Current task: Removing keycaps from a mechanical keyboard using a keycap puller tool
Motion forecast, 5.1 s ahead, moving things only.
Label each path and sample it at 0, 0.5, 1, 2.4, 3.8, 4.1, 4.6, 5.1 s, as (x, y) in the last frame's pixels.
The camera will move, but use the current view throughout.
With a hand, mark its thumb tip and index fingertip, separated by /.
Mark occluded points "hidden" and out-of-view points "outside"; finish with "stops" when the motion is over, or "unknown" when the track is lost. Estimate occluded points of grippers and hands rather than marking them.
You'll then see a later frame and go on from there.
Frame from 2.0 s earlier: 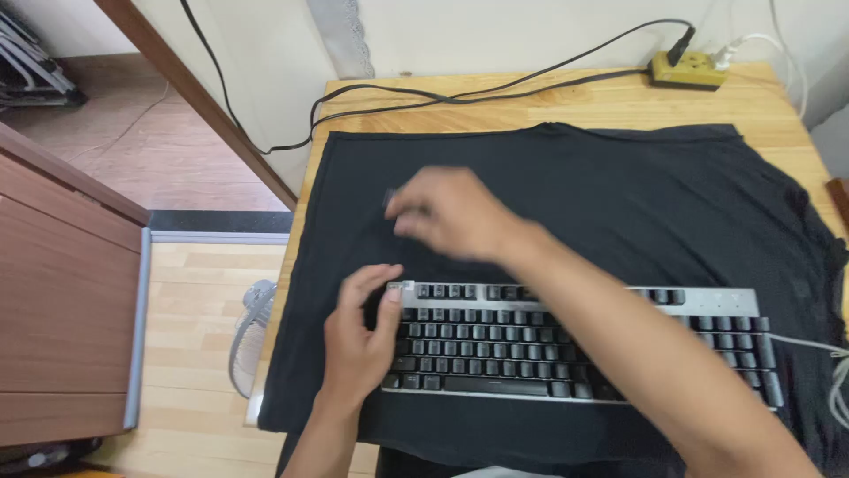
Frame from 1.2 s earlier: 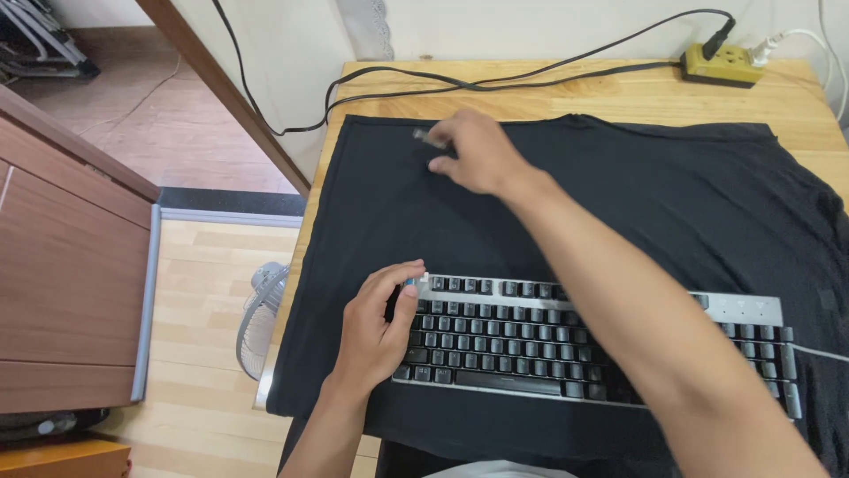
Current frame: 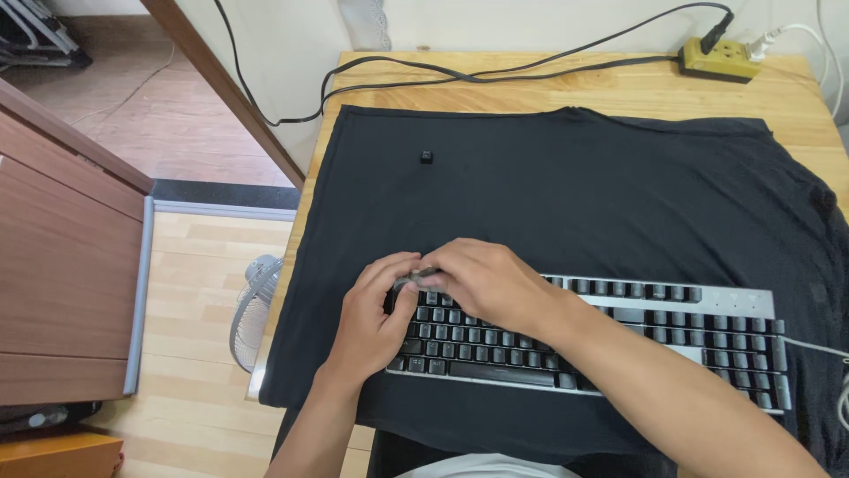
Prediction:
keycap puller: (426, 274) (428, 268) (425, 275) (455, 251) (458, 127) (486, 177) (458, 246) (427, 279)
black keycap: hidden hidden hidden (432, 245) (436, 154) stops
left hand: (411, 282)/(424, 261) (414, 284)/(424, 263) (421, 290)/(410, 264) (411, 284)/(409, 253) (424, 288)/(437, 262) (429, 299)/(450, 264) (423, 283)/(446, 258) (424, 280)/(442, 257)
right hand: (425, 278)/(415, 268) (425, 272)/(425, 267) (412, 284)/(409, 279) (438, 254)/(424, 237) (444, 150)/(457, 142) (484, 195)/(466, 182) (450, 261)/(451, 251) (434, 283)/(430, 274)

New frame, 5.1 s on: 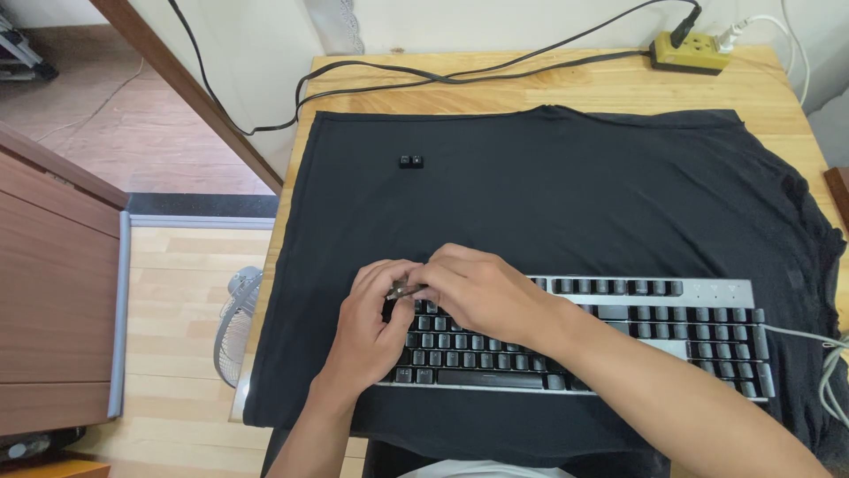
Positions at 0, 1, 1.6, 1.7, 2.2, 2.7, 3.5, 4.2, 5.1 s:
keycap puller: (409, 289) (433, 278) (435, 268) (446, 266) (457, 300) (450, 215) (430, 152) (473, 217) (433, 281)
black keycap: hidden hidden (421, 288) (418, 285) (412, 281) (425, 217) (427, 160) stops
left hand: (406, 290)/(423, 265) (423, 298)/(411, 272) (425, 299)/(409, 272) (422, 297)/(408, 268) (413, 296)/(405, 267) (413, 296)/(413, 264) (410, 294)/(410, 264) (445, 302)/(450, 272) (418, 283)/(440, 269)
right hand: (416, 293)/(411, 285) (418, 284)/(429, 295) (420, 273)/(434, 281) (426, 267)/(423, 264) (425, 290)/(410, 277) (435, 224)/(425, 208) (429, 167)/(431, 161) (460, 234)/(454, 224) (438, 295)/(426, 278)

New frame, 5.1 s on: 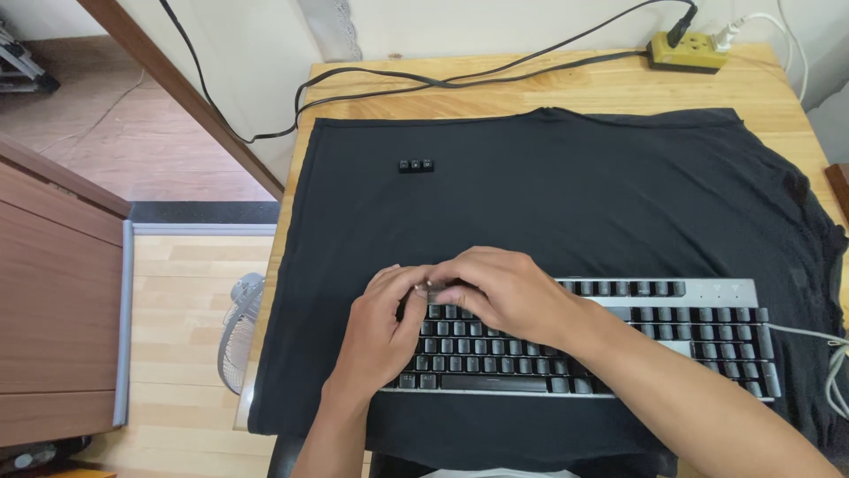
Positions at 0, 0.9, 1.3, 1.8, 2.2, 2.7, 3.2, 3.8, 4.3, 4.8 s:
keycap puller: (435, 285) (450, 284) (453, 277) (448, 274) (485, 271) (468, 296) (488, 195) (440, 145) (441, 148) (489, 187)
black keycap: hidden hidden hidden hidden (432, 285) (430, 282) (464, 192) (439, 163) stops
left hand: (420, 287)/(442, 273) (430, 292)/(443, 269) (436, 297)/(434, 275) (443, 301)/(435, 289) (432, 298)/(429, 271) (428, 298)/(420, 269) (438, 296)/(453, 284) (435, 297)/(447, 284) (434, 296)/(446, 283) (444, 287)/(460, 274)
right hand: (440, 299)/(428, 282) (447, 289)/(446, 283) (443, 286)/(442, 278) (441, 285)/(441, 282) (470, 270)/(466, 284) (443, 297)/(432, 276) (470, 204)/(468, 190) (443, 166)/(449, 166) (446, 176)/(444, 162) (487, 210)/(469, 193)

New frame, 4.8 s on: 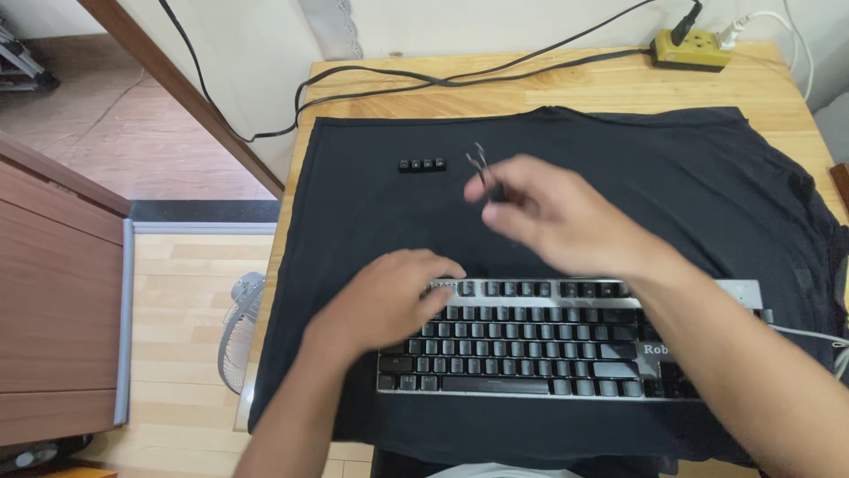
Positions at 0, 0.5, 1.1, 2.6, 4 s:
keycap puller: (494, 189) (478, 274) (474, 277) (502, 248) (510, 213)
black keycap: (467, 288) hidden hidden (477, 267) (487, 209)
left hand: (448, 289)/(463, 276) (449, 289)/(462, 276) (453, 296)/(465, 280) (479, 282)/(474, 255) (467, 285)/(480, 275)
right hand: (491, 212)/(473, 194) (464, 287)/(467, 283) (470, 283)/(469, 279) (484, 253)/(484, 256) (496, 218)/(485, 201)

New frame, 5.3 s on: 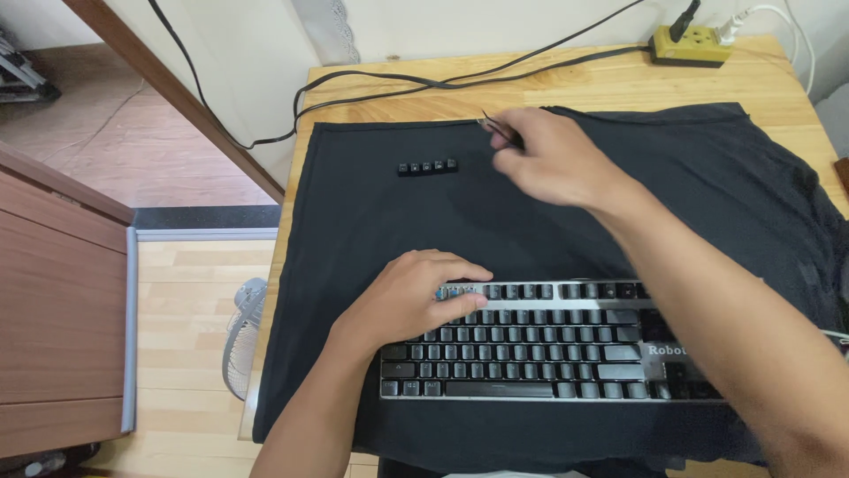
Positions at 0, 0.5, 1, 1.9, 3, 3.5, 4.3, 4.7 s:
keycap puller: (505, 134) (546, 239) (509, 284) (504, 290) (533, 261) (528, 271) (472, 148) (463, 154)
black keycap: (494, 292) (494, 292) hidden hidden (491, 266) (492, 262) (467, 161) (463, 163)
left hand: (482, 299)/(492, 280) (483, 292)/(496, 280) (482, 297)/(494, 281) (483, 296)/(493, 281) (488, 277)/(493, 255) (481, 280)/(488, 272) (478, 286)/(503, 280) (475, 286)/(502, 281)
right hand: (498, 156)/(493, 148) (529, 261)/(546, 263) (499, 293)/(485, 285) (498, 292)/(494, 293) (509, 257)/(512, 256) (503, 272)/(496, 258) (475, 163)/(474, 151) (468, 168)/(466, 152)

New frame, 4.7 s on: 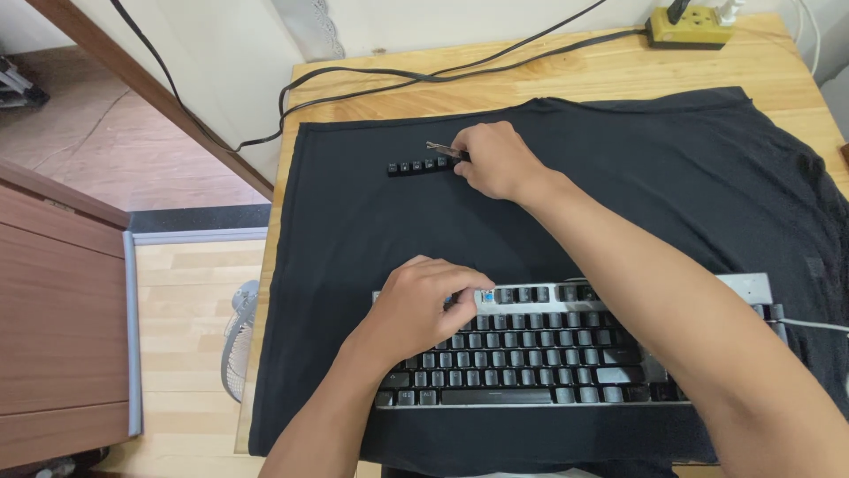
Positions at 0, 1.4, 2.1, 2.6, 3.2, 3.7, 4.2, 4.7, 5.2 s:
keycap puller: (452, 153) (521, 283) (491, 310) (511, 295) (553, 286) (531, 268) (545, 267) (544, 287) (546, 224)
black keycap: (505, 295) (505, 295) hidden hidden (504, 287) (506, 280) (504, 270) (502, 266) (519, 214)
left hand: (467, 292)/(495, 286) (481, 305)/(503, 285) (483, 311)/(503, 289) (484, 306)/(504, 286) (484, 298)/(501, 274) (514, 294)/(513, 272) (511, 287)/(507, 258) (498, 285)/(501, 251) (510, 302)/(526, 286)
right hand: (459, 168)/(456, 150) (514, 293)/(507, 275) (499, 308)/(491, 304) (510, 297)/(503, 293) (527, 282)/(516, 282) (521, 270)/(518, 274) (524, 265)/(522, 252) (517, 277)/(508, 264) (532, 227)/(528, 209)

